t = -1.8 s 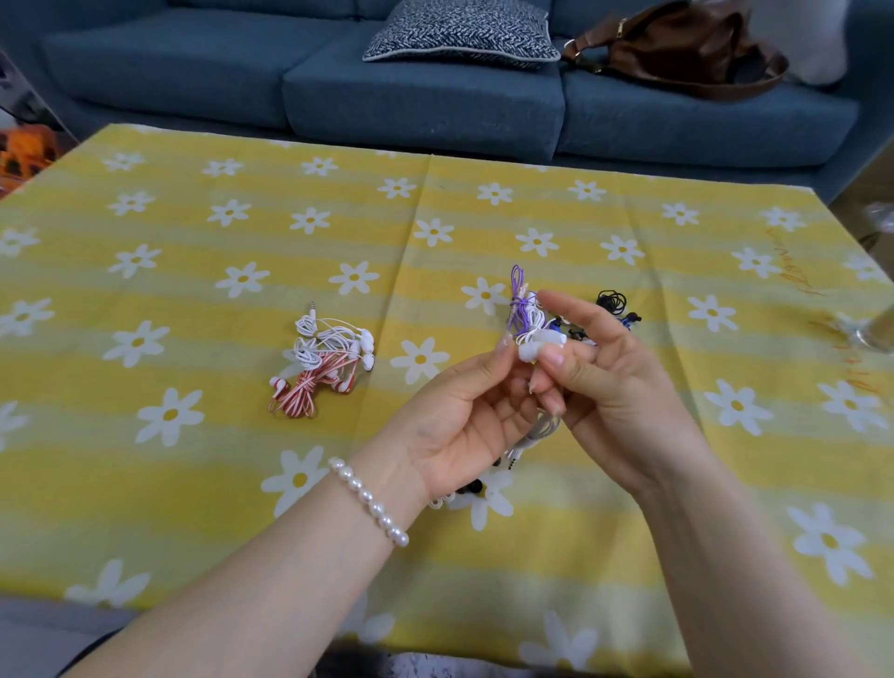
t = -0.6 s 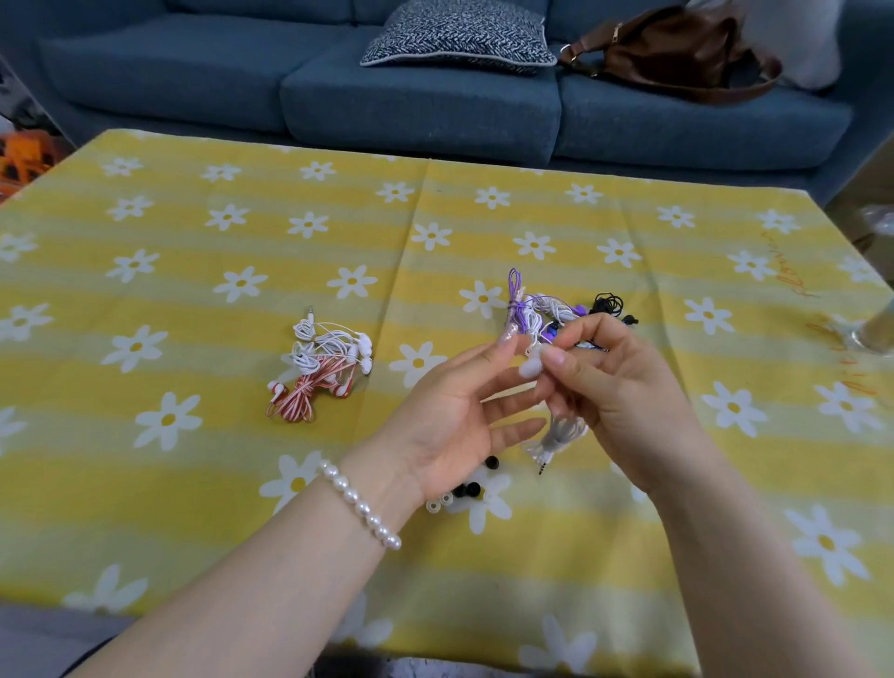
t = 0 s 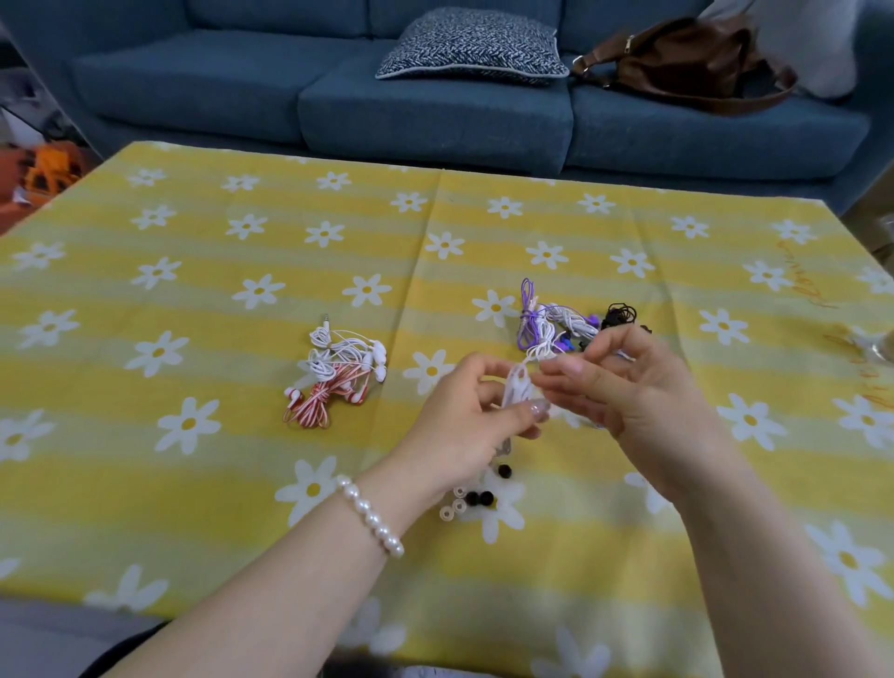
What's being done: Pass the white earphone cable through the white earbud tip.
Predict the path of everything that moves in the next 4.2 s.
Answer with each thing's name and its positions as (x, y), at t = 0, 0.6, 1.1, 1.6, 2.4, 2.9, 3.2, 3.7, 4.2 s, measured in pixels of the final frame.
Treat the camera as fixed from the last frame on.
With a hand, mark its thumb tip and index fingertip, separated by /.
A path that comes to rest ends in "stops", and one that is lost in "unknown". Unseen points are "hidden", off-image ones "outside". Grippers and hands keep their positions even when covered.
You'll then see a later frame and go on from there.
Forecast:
white earphones with grey-white cable: (518, 391) (319, 321) (321, 335) (324, 352) stops
white earphones with bundled cable: (541, 335) (541, 335) (541, 335) (541, 335) (594, 316) (540, 322) (562, 337) (576, 403) (559, 433)
left hand: (548, 405)/(529, 375) (339, 328)/(331, 311) (391, 356)/(371, 302) (492, 426)/(496, 375) (501, 405)/(501, 370) (543, 388)/(559, 348) (532, 392)/(544, 373) (540, 371)/(542, 375) (520, 367)/(535, 378)
right hand: (559, 364)/(586, 357) (530, 405)/(537, 413) (542, 415)/(542, 420) (559, 420)/(555, 387) (632, 296)/(608, 303) (633, 321)/(565, 327) (625, 336)/(608, 342) (511, 403)/(515, 367) (521, 387)/(522, 385)

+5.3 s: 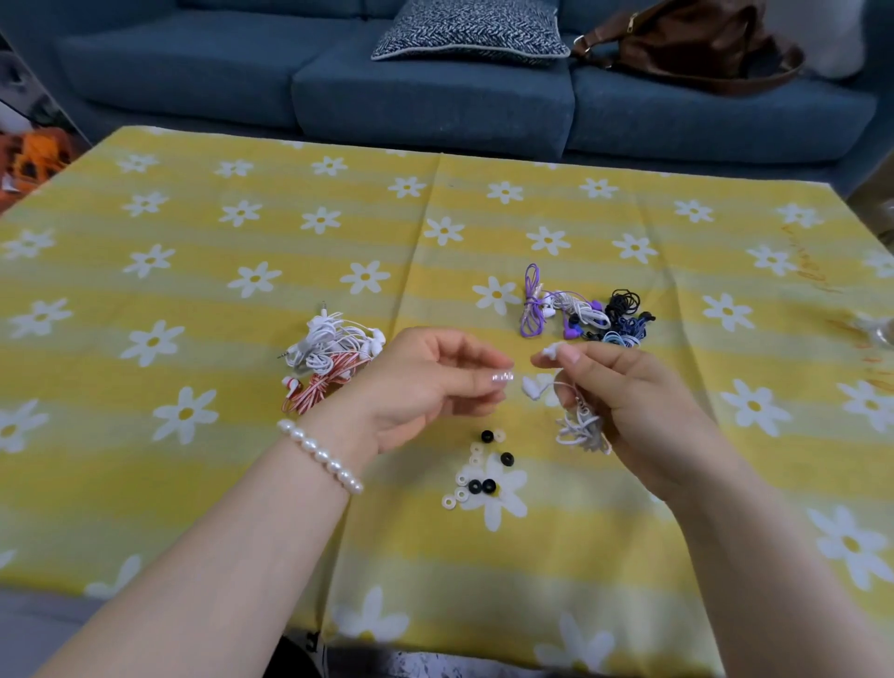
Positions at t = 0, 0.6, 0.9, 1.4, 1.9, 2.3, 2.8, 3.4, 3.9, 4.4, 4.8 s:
white earphones with bundled cable: (578, 422) (570, 420) (570, 421) (570, 415) (557, 413) (565, 415) (562, 424) (565, 429) (560, 434) (586, 422) (571, 429)
white earbud tip: hidden (519, 352) (520, 353) (530, 351) (535, 347) (540, 340) (526, 354) (527, 360) (533, 358) (569, 335) hidden
left hand: (502, 386)/(508, 371) (518, 364)/(529, 353) (522, 362)/(538, 353) (525, 366)/(547, 346) (526, 368)/(543, 339) (525, 347)/(549, 333) (528, 364)/(537, 359) (525, 358)/(539, 373) (536, 358)/(544, 383) (527, 353)/(544, 379) (538, 385)/(543, 376)
right hand: (558, 346)/(527, 368) (532, 347)/(532, 384) (540, 346)/(532, 379) (545, 341)/(531, 368) (544, 340)/(537, 365) (547, 334)/(534, 360) (532, 345)/(519, 375) (529, 354)/(527, 387) (529, 352)/(517, 384) (570, 336)/(554, 349) (569, 345)/(537, 345)

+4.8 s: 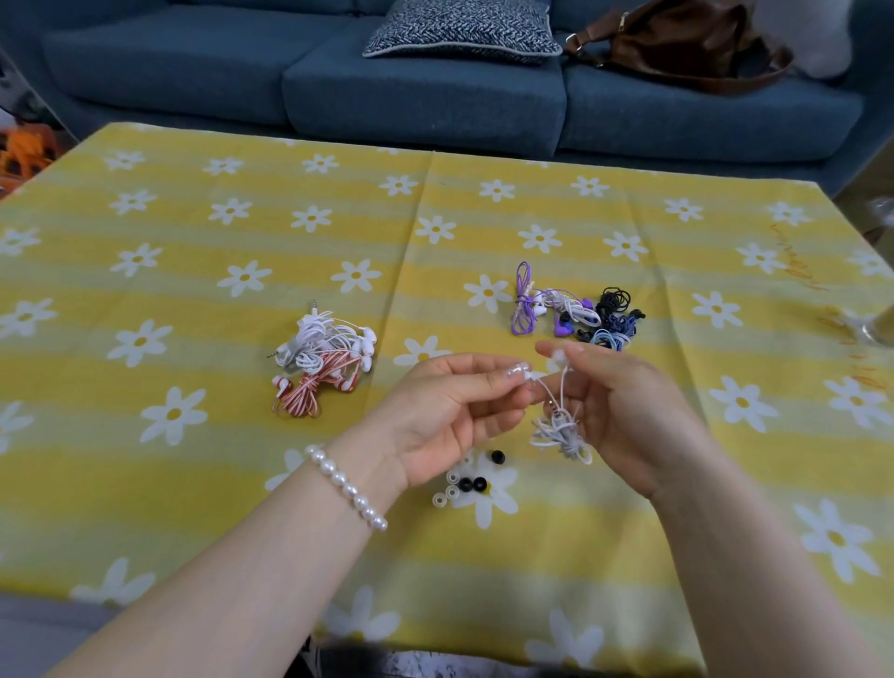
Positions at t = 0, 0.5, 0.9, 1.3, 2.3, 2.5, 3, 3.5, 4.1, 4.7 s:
white earphones with bundled cable: (560, 426) (555, 422) (580, 420) (573, 423) (522, 429) (517, 421) (542, 415) (549, 412) (549, 409) (539, 401)
white earbud tip: (439, 499) (439, 499) (439, 499) (453, 467) (495, 376) (499, 369) (506, 355) (507, 356) (514, 360) (515, 356)
left hand: (527, 383)/(532, 374) (522, 352)/(519, 372) (440, 487)/(456, 471) (450, 498)/(456, 478) (497, 377)/(490, 364) (504, 377)/(501, 360) (504, 372)/(498, 352) (508, 371)/(516, 355) (506, 372)/(506, 355) (503, 369)/(509, 347)
right hand: (558, 343)/(527, 344) (516, 372)/(520, 369) (545, 355)/(544, 358) (530, 360)/(536, 366) (506, 368)/(504, 373) (523, 357)/(507, 358) (531, 357)/(522, 359) (526, 358)/(527, 361) stops

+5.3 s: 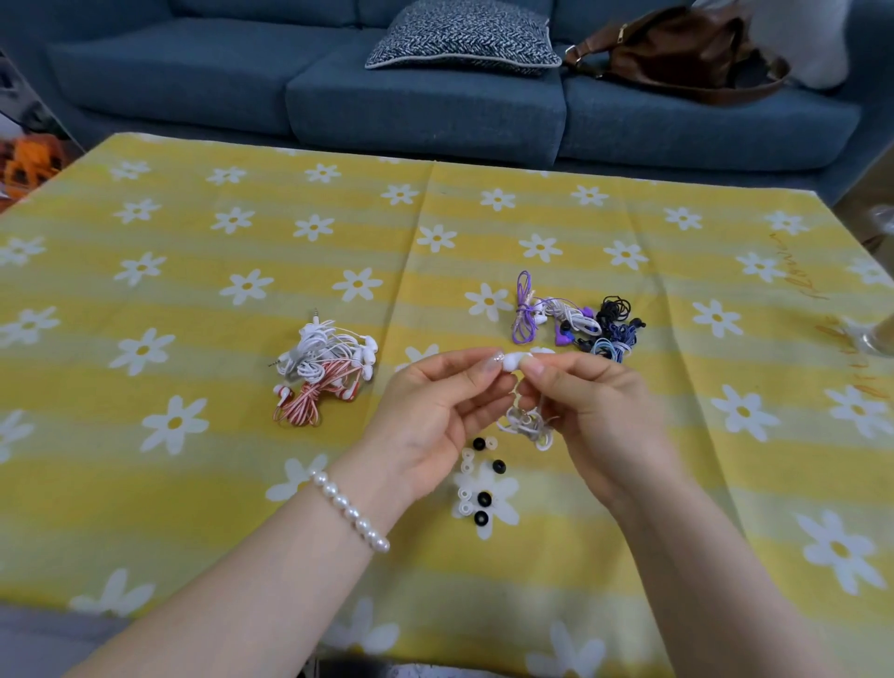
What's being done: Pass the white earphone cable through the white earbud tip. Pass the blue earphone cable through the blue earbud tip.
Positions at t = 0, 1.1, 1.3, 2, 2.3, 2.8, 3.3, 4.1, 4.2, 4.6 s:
white earphones with bundled cable: (527, 419) (526, 411) (500, 396) (398, 333) (400, 342) (414, 354) (383, 362) stops
blue earphones: (608, 350) (608, 350) (608, 350) (608, 350) (594, 368) (591, 369) (533, 362) (532, 394) (556, 425) (519, 454)
white earbud tip: (508, 362) (530, 340) hidden hidden hidden hidden hidden hidden hidden hidden
left hand: (503, 372)/(507, 357) (555, 396)/(547, 386) (530, 422)/(526, 396) (412, 343)/(396, 339) (392, 329)/(371, 329) (426, 346)/(421, 342) (527, 406)/(543, 351) (520, 371)/(496, 328) (520, 364)/(494, 321) (517, 353)/(502, 336)
right hand: (522, 368)/(510, 372) (538, 349)/(517, 349) (542, 345)/(519, 349) (645, 348)/(631, 336) (590, 382)/(575, 380) (612, 345)/(599, 365) (602, 348)/(562, 335) (536, 374)/(543, 353) (535, 356)/(535, 347) (521, 379)/(520, 361)

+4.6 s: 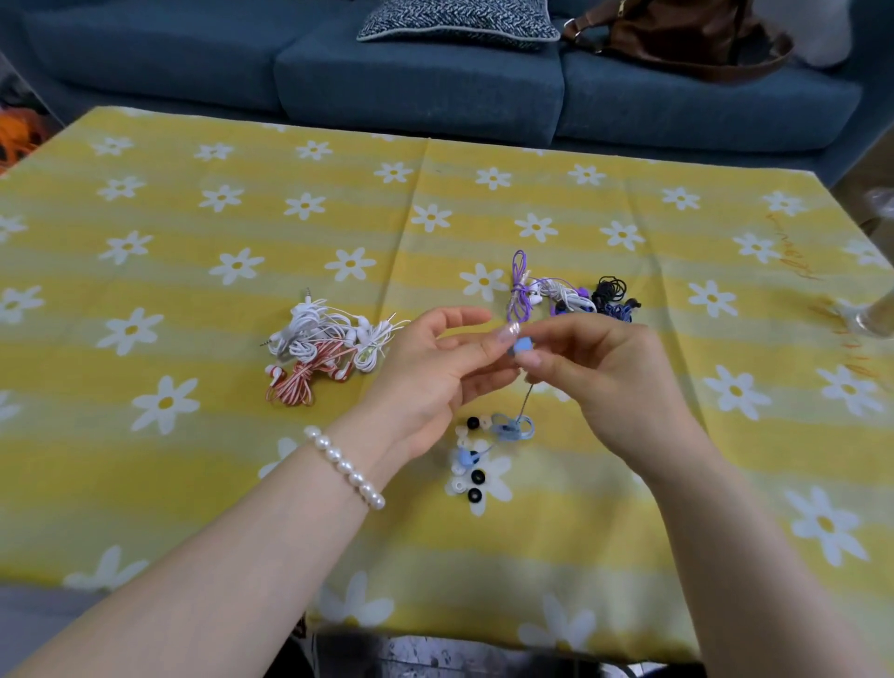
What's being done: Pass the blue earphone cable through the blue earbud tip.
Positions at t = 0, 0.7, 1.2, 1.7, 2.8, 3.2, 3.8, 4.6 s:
blue earphones: (511, 425) (632, 399) (609, 412) (578, 419) (552, 418) (540, 419) (521, 429) (515, 427)
translucent earbud tip: (485, 422) (504, 393) (518, 373) (526, 362) (521, 347) (519, 346) (513, 343) (514, 340)
left hand: (511, 329)/(497, 313) (491, 410)/(494, 400) (522, 376)/(515, 365) (524, 386)/(532, 356) (511, 359)/(530, 342) (510, 365)/(523, 343) (512, 354)/(525, 345) (513, 343)/(538, 341)
right hand: (515, 355)/(514, 337) (630, 292)/(623, 285) (554, 345)/(548, 340) (538, 358)/(528, 351) (533, 346)/(527, 332) (526, 344)/(526, 330) (529, 351)/(510, 340) (532, 348)/(513, 335)

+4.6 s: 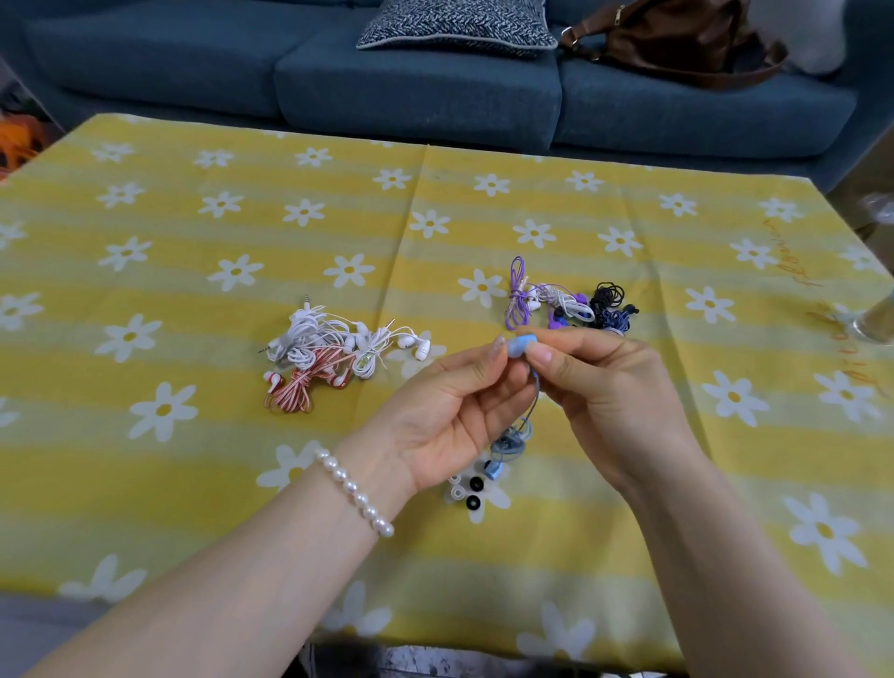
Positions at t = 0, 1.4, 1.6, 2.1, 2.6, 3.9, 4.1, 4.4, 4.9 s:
blue earphones: (508, 442) (530, 435) (530, 414) (554, 403) (546, 377) (563, 401) (577, 392) (576, 396) (587, 402)
translucent earbud tip: (511, 348) (534, 327) (554, 315) (657, 282) (592, 329) hidden hidden hidden hidden
left hand: (511, 351)/(536, 349) (516, 341)/(534, 352) (510, 326)/(550, 365) (557, 448)/(565, 410) (519, 383)/(538, 382) (475, 376)/(478, 374) (464, 431)/(462, 426) (465, 450)/(457, 428) (461, 455)/(451, 433)
right hand: (530, 356)/(510, 343) (554, 339)/(534, 333) (571, 327)/(551, 320) (660, 290)/(659, 285) (596, 331)/(594, 328) (556, 349)/(571, 332) (567, 340)/(582, 324) (567, 338)/(585, 324) (575, 344)/(589, 328)

